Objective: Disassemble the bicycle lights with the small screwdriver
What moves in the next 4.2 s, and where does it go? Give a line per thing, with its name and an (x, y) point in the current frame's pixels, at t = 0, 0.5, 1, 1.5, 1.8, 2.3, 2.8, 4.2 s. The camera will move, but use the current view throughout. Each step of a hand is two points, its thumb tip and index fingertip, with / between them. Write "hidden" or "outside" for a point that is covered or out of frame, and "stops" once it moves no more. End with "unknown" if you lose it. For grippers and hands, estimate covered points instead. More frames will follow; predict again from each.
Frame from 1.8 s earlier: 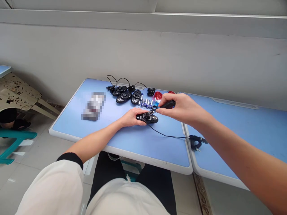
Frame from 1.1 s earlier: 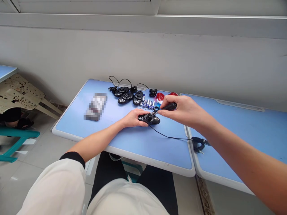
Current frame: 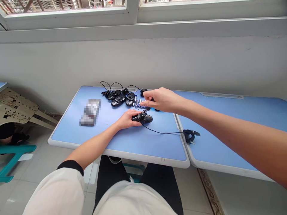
small black-handled screwdriver: (150, 102) (150, 100) (150, 102) (152, 101) (162, 92) (149, 108) (152, 92) (165, 126)
black bicycle light base with wired switch: (143, 118) (142, 118) (142, 118) (142, 118) (142, 117) (142, 118) (142, 118) (148, 116)
left hand: (142, 125)/(145, 114) (142, 124)/(144, 115) (142, 124)/(144, 116) (142, 124)/(144, 114) (142, 124)/(144, 114) (141, 125)/(145, 115) (141, 124)/(144, 113) (148, 122)/(147, 111)
right hand: (142, 103)/(150, 102) (146, 105)/(149, 103) (151, 109)/(148, 104) (150, 109)/(148, 106) (151, 92)/(158, 98) (146, 113)/(148, 114) (148, 100)/(150, 98) (154, 120)/(154, 118)

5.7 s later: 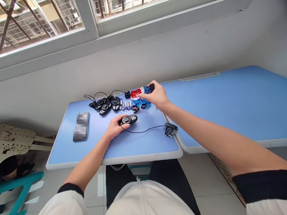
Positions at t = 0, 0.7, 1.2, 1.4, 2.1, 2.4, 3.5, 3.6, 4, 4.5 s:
small black-handled screwdriver: (151, 88) (171, 101) (164, 98) (161, 95) (151, 115) (145, 119) (145, 121) stops
black bicycle light base with wired switch: (128, 120) (129, 122) (128, 119) (129, 118) (128, 119) (127, 119) (129, 122) (129, 122) (130, 123) (135, 121)
red and blue light cover: (140, 93) (158, 108) (156, 106) (154, 103) stops
left hand: (130, 125)/(129, 117) (131, 127)/(131, 117) (129, 123)/(129, 115) (128, 122)/(128, 114) (127, 124)/(127, 114) (128, 125)/(127, 115) (131, 128)/(130, 116) (132, 128)/(131, 116) (118, 120)/(122, 113) (136, 119)/(135, 125)
right hand: (137, 96)/(147, 90) (160, 108)/(161, 104) (155, 103)/(158, 97) (154, 101)/(156, 95) (139, 113)/(148, 113) (134, 116)/(139, 116) (136, 119)/(139, 119) (136, 120)/(139, 120) stops

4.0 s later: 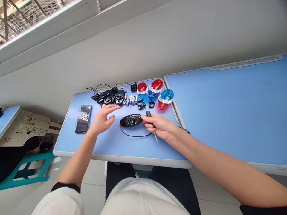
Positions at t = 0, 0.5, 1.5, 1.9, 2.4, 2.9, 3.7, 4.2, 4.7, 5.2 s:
small black-handled screwdriver: (151, 121) (151, 121) (150, 121) (150, 121) (150, 121) (152, 115) (154, 115) (154, 116) (144, 112) (138, 117)
black bicycle light base with wired switch: (131, 121) (138, 119) (132, 123) (131, 122) (131, 122) (134, 119) (137, 118) (136, 118) (132, 120) (127, 121)
left hand: (118, 117)/(124, 109) (139, 117)/(137, 123) (136, 119)/(137, 121) (128, 108)/(130, 109) (118, 117)/(124, 114) (132, 127)/(131, 116) (128, 121)/(126, 124) (128, 121)/(124, 123) (126, 120)/(122, 122) (126, 121)/(122, 123)
right hand: (137, 118)/(144, 119) (137, 118)/(145, 119) (138, 118)/(145, 119) (139, 118)/(144, 119) (139, 119)/(145, 119) (138, 112)/(147, 114) (141, 112)/(149, 112) (140, 112)/(150, 112) (136, 114)/(135, 116) (129, 120)/(131, 123)

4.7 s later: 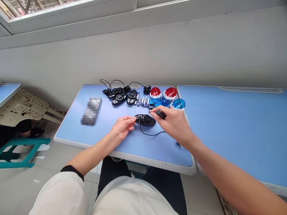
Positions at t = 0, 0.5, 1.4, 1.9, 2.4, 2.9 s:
small black-handled screwdriver: (161, 114) (151, 118) (142, 104) (184, 91) (177, 121) (143, 138)
black bicycle light base with wired switch: (145, 120) (139, 120) (146, 122) (146, 122) (145, 119) (144, 111)
left hand: (139, 118)/(134, 120) (138, 120)/(134, 121) (134, 126)/(134, 124) (141, 132)/(147, 114) (144, 109)/(148, 118) (141, 104)/(144, 110)
right hand: (151, 115)/(150, 116) (141, 119)/(142, 122) (144, 107)/(142, 106) (174, 81)/(172, 93) (164, 125)/(166, 130) (146, 135)/(142, 137)

